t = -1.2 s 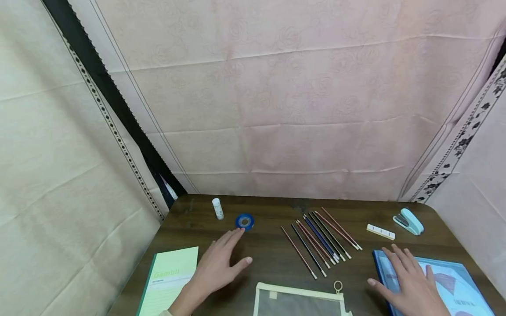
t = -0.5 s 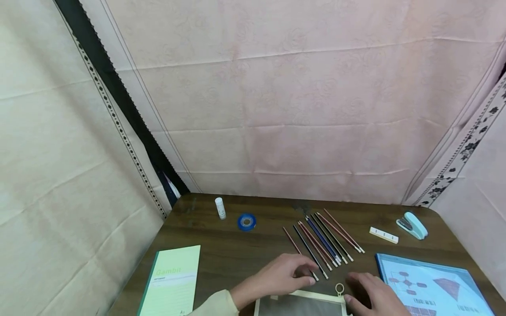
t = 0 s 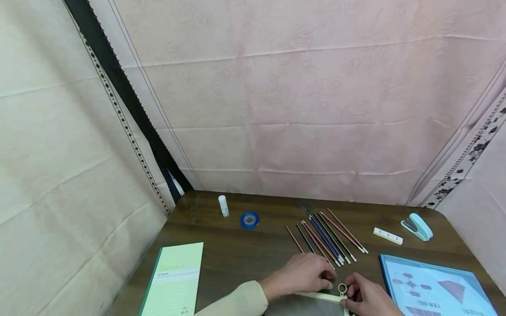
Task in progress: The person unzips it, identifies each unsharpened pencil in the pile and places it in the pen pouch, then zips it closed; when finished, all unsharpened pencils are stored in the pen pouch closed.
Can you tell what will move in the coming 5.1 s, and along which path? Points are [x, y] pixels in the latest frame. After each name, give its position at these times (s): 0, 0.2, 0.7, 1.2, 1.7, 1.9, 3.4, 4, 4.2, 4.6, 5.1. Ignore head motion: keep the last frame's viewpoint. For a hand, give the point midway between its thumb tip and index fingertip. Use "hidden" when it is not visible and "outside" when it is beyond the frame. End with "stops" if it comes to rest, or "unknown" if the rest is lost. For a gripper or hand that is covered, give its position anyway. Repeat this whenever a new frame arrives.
mesh pen pouch with cream zipper: [304, 308] [305, 307] [304, 308] [304, 308] [303, 307] [303, 307] [309, 304] [314, 300] stops
left hand: [333, 284] [337, 288] [338, 293] [337, 287] [346, 288] [345, 283] [308, 285] [285, 273] [277, 271] [267, 270] [258, 267]
right hand: [339, 295] [338, 295] [340, 296] [339, 294] [341, 299] [340, 298] [353, 292] [355, 285] stops

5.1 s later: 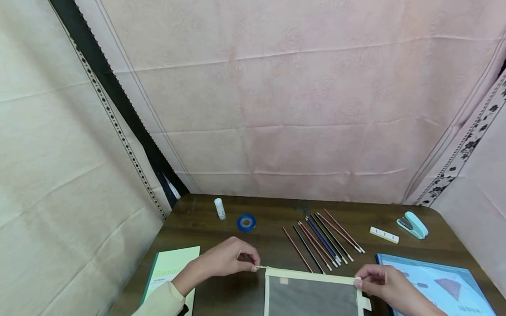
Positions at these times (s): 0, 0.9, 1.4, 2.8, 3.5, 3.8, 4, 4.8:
mesh pen pouch with cream zipper: [312, 299] [297, 287] [294, 287] [291, 290] [272, 289] stops
left hand: [255, 269] [251, 245] [247, 246] [274, 280] [266, 276] stops
right hand: [353, 282] [339, 287] [334, 291] [325, 297] [319, 274] [305, 260] [299, 254] [299, 256]

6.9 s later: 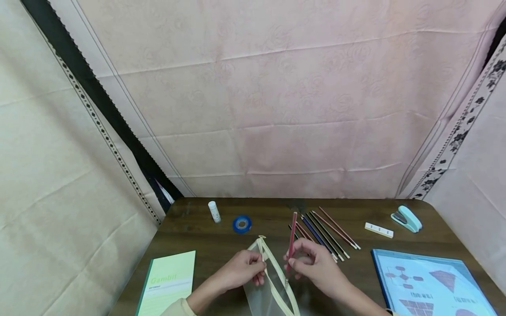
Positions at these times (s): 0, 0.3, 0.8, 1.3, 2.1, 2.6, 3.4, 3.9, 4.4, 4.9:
red pencil: [291, 247] [288, 259] [280, 265] [278, 270] hidden hidden hidden hidden hidden hidden
black pencil: [297, 236] [297, 236] [297, 236] [297, 236] [297, 236] [297, 236] [307, 260] stops
right hand: [287, 260] [285, 269] [281, 279] [278, 282] [290, 267] [304, 251] stops

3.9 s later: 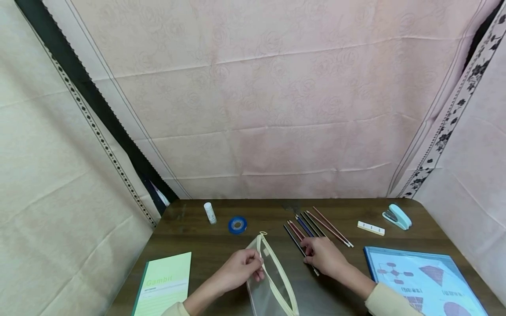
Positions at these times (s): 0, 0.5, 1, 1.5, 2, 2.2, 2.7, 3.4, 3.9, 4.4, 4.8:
black pencil: [301, 250] [302, 249] [300, 249] [297, 244] [291, 238] [288, 241] [280, 260] [272, 266] [273, 270] hidden hidden
right hand: [300, 253] [300, 253] [300, 253] [300, 248] [292, 244] [289, 248] [281, 269] [278, 279] [278, 279] [277, 273] [286, 259]

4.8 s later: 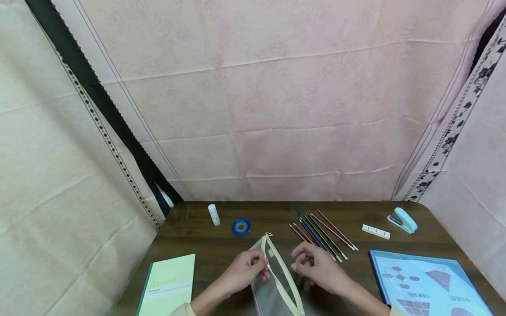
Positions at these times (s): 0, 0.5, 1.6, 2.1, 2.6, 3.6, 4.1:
right hand: [290, 261] [302, 249] [322, 238] [322, 239] [322, 239] [323, 238] [319, 236]

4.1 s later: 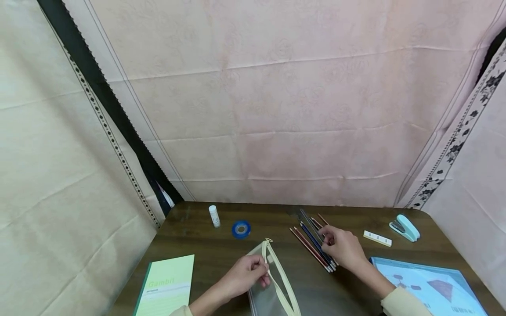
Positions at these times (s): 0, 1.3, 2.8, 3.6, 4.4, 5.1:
dark green pencil: [319, 236] [282, 273] hidden hidden hidden hidden
black pencil: [318, 226] [318, 226] [318, 226] [318, 226] [327, 239] [327, 239]
right hand: [320, 240] [283, 283] [289, 268] [319, 238] [327, 242] [327, 244]

